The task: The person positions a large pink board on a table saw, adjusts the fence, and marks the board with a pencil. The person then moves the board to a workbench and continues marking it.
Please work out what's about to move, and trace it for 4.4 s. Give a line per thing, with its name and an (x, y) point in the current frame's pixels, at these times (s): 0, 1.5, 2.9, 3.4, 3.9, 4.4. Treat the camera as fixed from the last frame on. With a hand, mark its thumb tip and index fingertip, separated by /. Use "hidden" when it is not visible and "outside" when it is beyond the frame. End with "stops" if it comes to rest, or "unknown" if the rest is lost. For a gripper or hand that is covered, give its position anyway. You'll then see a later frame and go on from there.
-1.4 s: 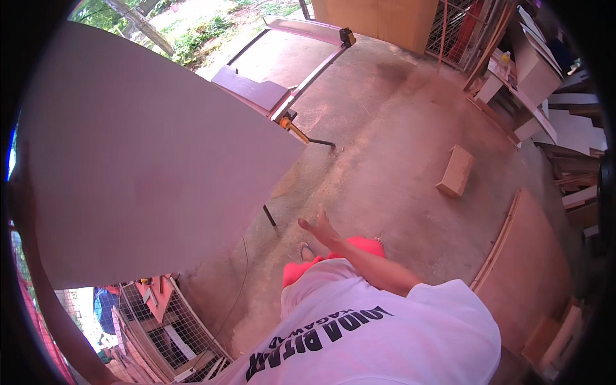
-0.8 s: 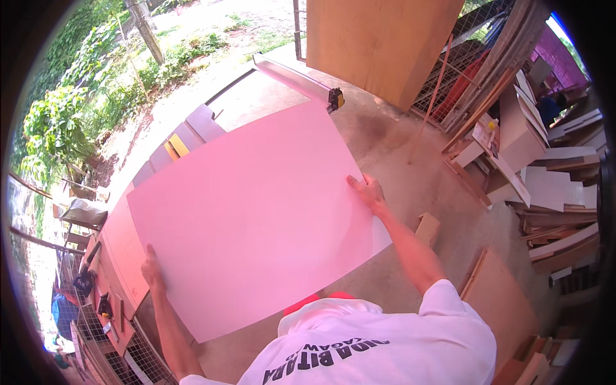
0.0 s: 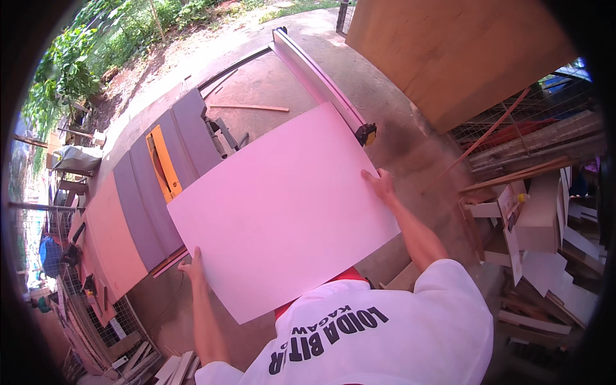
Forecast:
large pink board: (282, 209) (281, 200) (270, 202) (268, 201) (266, 205) (250, 206)
left hand: (197, 247)/(182, 258) (194, 235)/(206, 240) (201, 242)/(194, 252) (231, 289)/(226, 286) (211, 266)/(213, 270) (236, 272)/(251, 262)
right hand: (363, 172)/(372, 176) (368, 173)/(376, 175) (373, 169)/(381, 169) (374, 166)/(379, 169) (368, 159)/(374, 168) (403, 141)/(419, 131)

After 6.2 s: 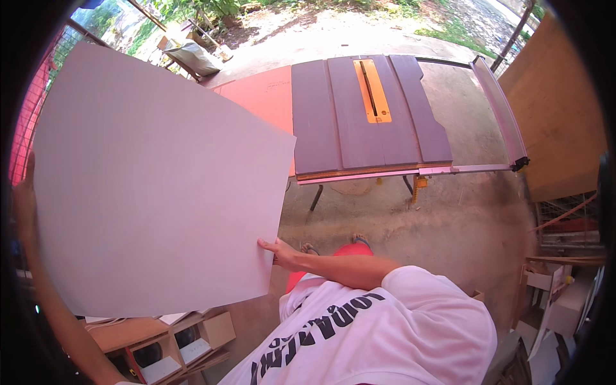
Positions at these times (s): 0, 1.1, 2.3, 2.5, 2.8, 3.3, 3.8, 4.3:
large pink board: (154, 188) (303, 190) (302, 199) (301, 201) (303, 201) (307, 187) stops
yellow pencil: hidden hidden hidden (457, 123) (395, 148) (381, 151) (403, 129) (406, 127)
left hand: (32, 157)/(31, 194) (216, 192)/(198, 199) (215, 190)/(198, 202) (215, 192)/(196, 203) (212, 191)/(195, 201) (330, 119)/(328, 115) (374, 123)/(372, 121) (378, 126)/(378, 125)
right hand: (259, 239)/(257, 238) (377, 198)/(392, 208) unknown

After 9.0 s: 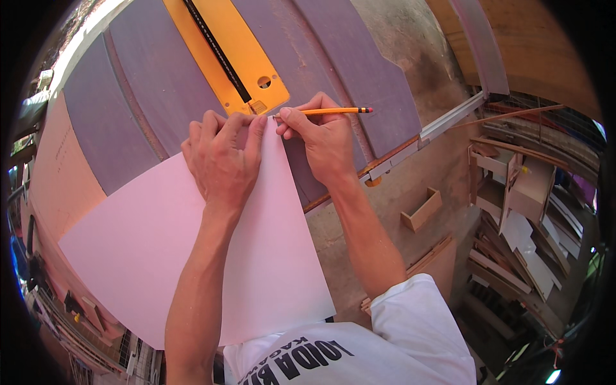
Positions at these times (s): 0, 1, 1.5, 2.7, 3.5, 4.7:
large pink board: (204, 244) (173, 274) (176, 255) (193, 233) (194, 236) (180, 241)
yellow pencil: (323, 112) (329, 263) (304, 224) (337, 245) (338, 239) (340, 233)
left hand: (260, 121)/(251, 124) (229, 162)/(210, 148) (151, 323)/(155, 325) (156, 324)/(157, 323) (162, 329)/(162, 326) (168, 328)/(169, 325)
right hand: (285, 110)/(296, 115) (318, 257)/(319, 242) (298, 232)/(301, 204) (331, 245)/(333, 227) (333, 239)/(334, 221) (333, 234)/(336, 231)

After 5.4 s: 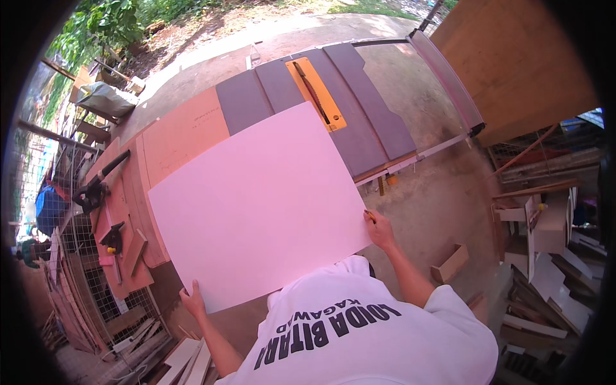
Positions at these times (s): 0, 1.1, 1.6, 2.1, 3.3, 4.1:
large pink board: (260, 207) (279, 215) (281, 212) (283, 214) (302, 147) (303, 145)
yellow pencil: (372, 218) (374, 214) (337, 134) (341, 138) stops
left hand: (193, 279)/(185, 285) (179, 263)/(178, 260) (174, 267)/(176, 265) (168, 278)/(176, 280) unknown
right hand: (367, 214)/(368, 215) (370, 205)/(370, 200) (332, 130)/(335, 125) (333, 133)/(336, 127) stops

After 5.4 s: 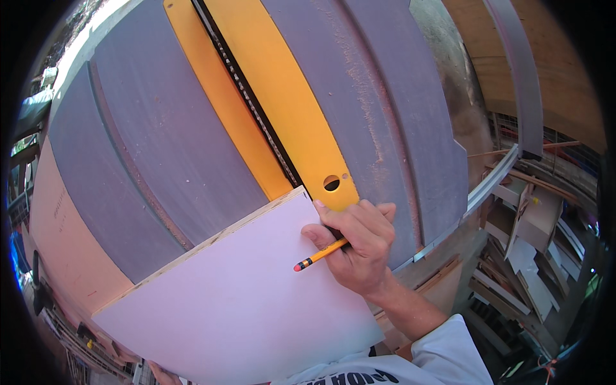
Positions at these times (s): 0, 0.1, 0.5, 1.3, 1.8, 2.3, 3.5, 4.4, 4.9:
large pink board: (244, 306) (244, 306) (244, 304) (244, 305) (243, 305) (245, 308) (205, 319) stops
yellow pencil: (327, 250) (327, 250) (329, 251) (330, 249) (331, 250) (329, 246) (141, 348) (89, 298) (88, 307)
right hand: (305, 232)/(320, 214) (305, 231)/(320, 215) (306, 232)/(322, 217) (306, 231)/(322, 217) (307, 231)/(319, 215) (309, 227)/(320, 213) (115, 343)/(138, 331) (92, 304)/(94, 303) (96, 307)/(94, 308)

